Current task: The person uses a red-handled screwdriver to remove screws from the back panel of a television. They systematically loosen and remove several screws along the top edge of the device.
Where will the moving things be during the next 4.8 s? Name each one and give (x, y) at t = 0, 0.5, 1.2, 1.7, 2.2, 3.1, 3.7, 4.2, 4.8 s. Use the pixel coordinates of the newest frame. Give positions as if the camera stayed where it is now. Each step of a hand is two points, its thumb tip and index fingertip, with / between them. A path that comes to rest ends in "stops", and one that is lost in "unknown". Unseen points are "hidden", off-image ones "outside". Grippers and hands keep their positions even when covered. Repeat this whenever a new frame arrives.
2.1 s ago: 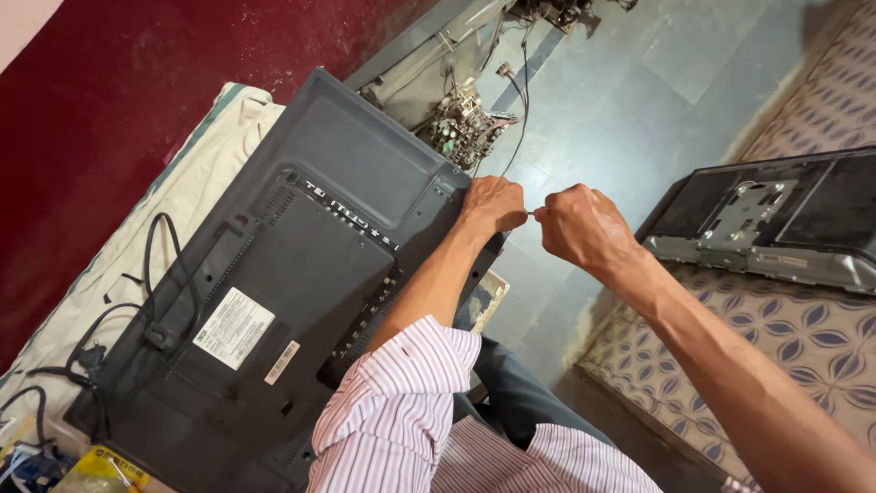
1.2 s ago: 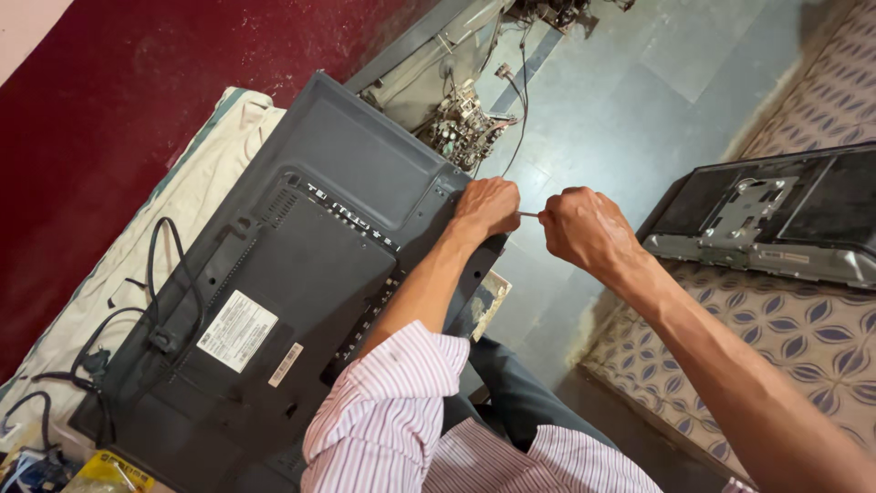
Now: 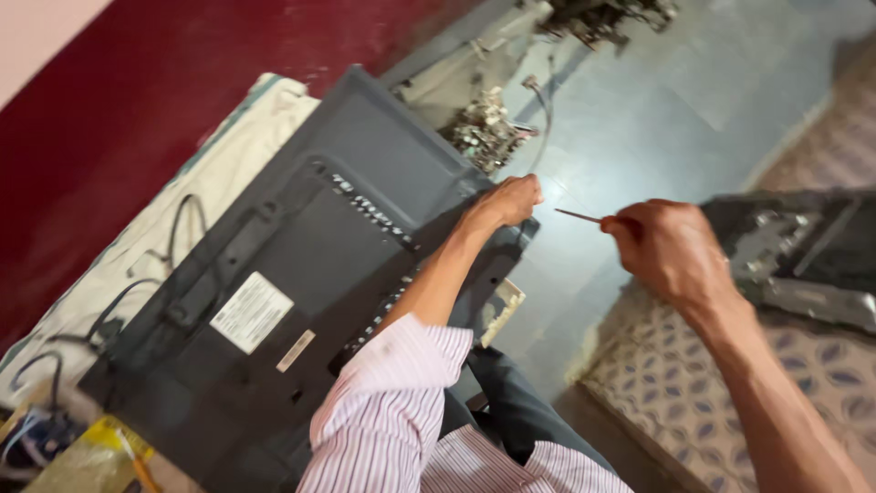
red-handled screwdriver: (606, 223) (489, 235) (338, 223) (336, 224) (339, 220) (341, 225) (354, 220) (342, 230) (345, 228)
left hand: (538, 202)/(533, 199) (421, 239)/(435, 248) (364, 244)/(349, 211) (360, 242)/(350, 212) (359, 242)/(349, 211) (355, 217)/(352, 214) (355, 219)/(351, 215) (364, 226)/(349, 211) (367, 226)/(356, 211)
right hand: (612, 228)/(611, 219) (498, 243)/(491, 228) (340, 217)/(344, 214) (340, 215)/(344, 212) (340, 214)/(348, 209) (364, 224)/(347, 223) (371, 215)/(385, 213) (362, 231)/(364, 215) (358, 220)/(360, 215)

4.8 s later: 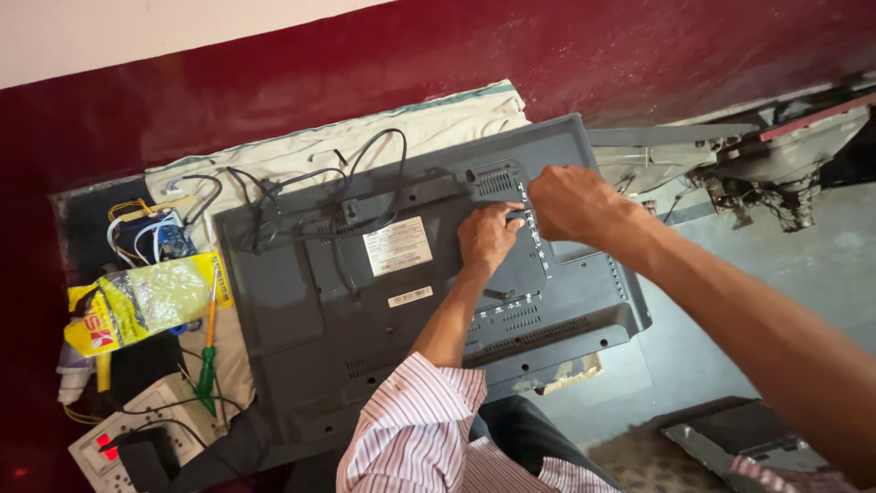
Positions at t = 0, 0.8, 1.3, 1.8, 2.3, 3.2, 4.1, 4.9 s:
red-handled screwdriver: (535, 208) (544, 205) (547, 192) (544, 198) (545, 207) (556, 209) (578, 235) (565, 292)
left hand: (523, 221)/(521, 205) (528, 222)/(527, 202) (544, 206)/(540, 198) (519, 218)/(517, 201) (524, 215)/(522, 210) (527, 219)/(529, 209) (527, 208)/(527, 209) (491, 207)/(499, 221)
right hand: (552, 209)/(552, 206) (559, 205)/(566, 200) (546, 192)/(543, 178) (564, 205)/(546, 187) (546, 205)/(575, 211) (567, 208)/(561, 208) (593, 236)/(579, 236) (578, 291)/(564, 290)

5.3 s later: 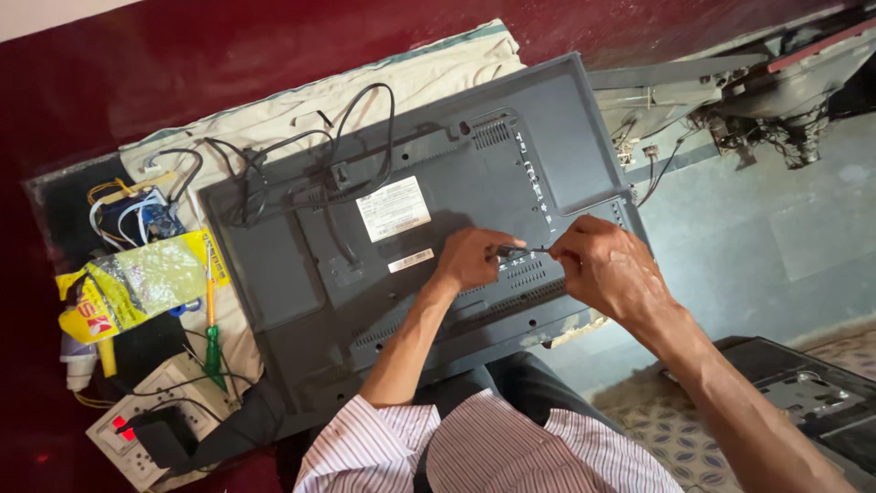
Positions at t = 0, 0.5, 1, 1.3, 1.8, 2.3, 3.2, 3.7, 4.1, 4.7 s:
red-handled screwdriver: (556, 251) (543, 254) (539, 248) (534, 254) (539, 254) (543, 254) (536, 260) (540, 257) stops
left hand: (489, 262)/(520, 242) (481, 264)/(519, 237) (486, 259)/(497, 234) (502, 263)/(505, 237) (513, 264)/(513, 238) (523, 259)/(516, 244) (522, 252)/(512, 242) (515, 245)/(509, 238) stops
right hand: (568, 251)/(556, 250) (546, 259)/(562, 266) (560, 244)/(574, 247) (551, 265)/(535, 249) (551, 254)/(533, 245) (554, 245)/(562, 211) (535, 259)/(541, 231) (551, 251)/(556, 220) (552, 251)/(566, 217) (551, 249)/(555, 215)

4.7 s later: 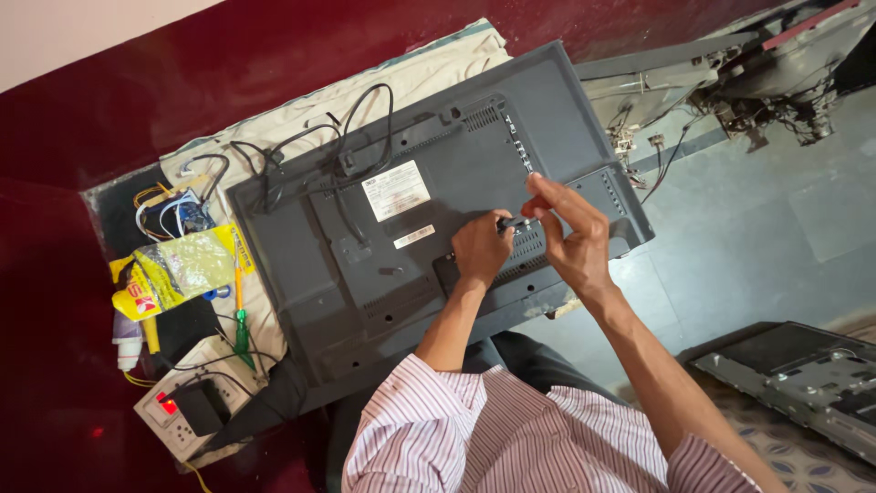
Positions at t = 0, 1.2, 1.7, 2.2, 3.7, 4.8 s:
red-handled screwdriver: (530, 216) (578, 210) (573, 193) (565, 183) (544, 175) (542, 187)
left hand: (513, 229)/(507, 216) (507, 215)/(497, 219) (505, 228)/(491, 204) (491, 212)/(488, 207) (532, 191)/(529, 189) (538, 199)/(528, 198)
right hand: (536, 212)/(533, 176) (601, 208)/(610, 177) (592, 193)/(597, 162) (585, 180)/(595, 150) (556, 178)/(550, 152) (557, 190)/(568, 192)

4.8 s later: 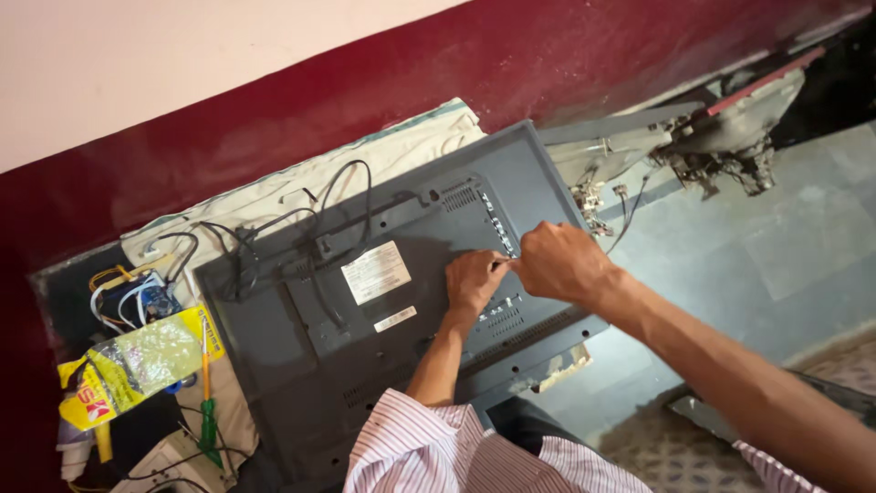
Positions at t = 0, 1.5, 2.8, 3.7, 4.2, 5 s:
red-handled screwdriver: (519, 260) (525, 255) (537, 258) (558, 245) (565, 244) (539, 229)
left hand: (514, 263)/(504, 261) (512, 263)/(510, 257) (516, 264)/(513, 258) (512, 261)/(512, 259) (497, 247)/(498, 243) (502, 247)/(522, 226)
right hand: (534, 264)/(544, 264) (532, 258)/(534, 246) (540, 256)/(548, 259) (574, 242)/(561, 244) (580, 240)/(567, 242) (547, 226)/(541, 229)

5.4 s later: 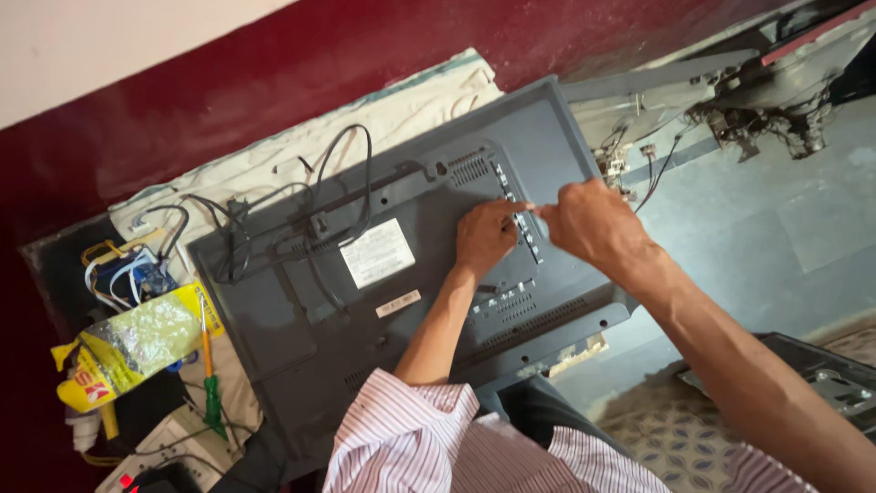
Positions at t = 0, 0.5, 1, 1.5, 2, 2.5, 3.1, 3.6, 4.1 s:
left hand: (509, 224)/(530, 204) (528, 215)/(534, 205) (528, 223)/(530, 207) (522, 217)/(528, 208) (531, 211)/(529, 203) (521, 218)/(519, 213) (519, 218)/(516, 216) (524, 219)/(518, 206) (520, 213)/(517, 213)
right hand: (545, 212)/(569, 220) (553, 218)/(562, 212) (555, 214)/(571, 211) (541, 216)/(551, 207) (536, 211)/(561, 204) (548, 204)/(564, 210) (546, 219)/(539, 190) (571, 207)/(555, 204) (575, 208)/(560, 207)

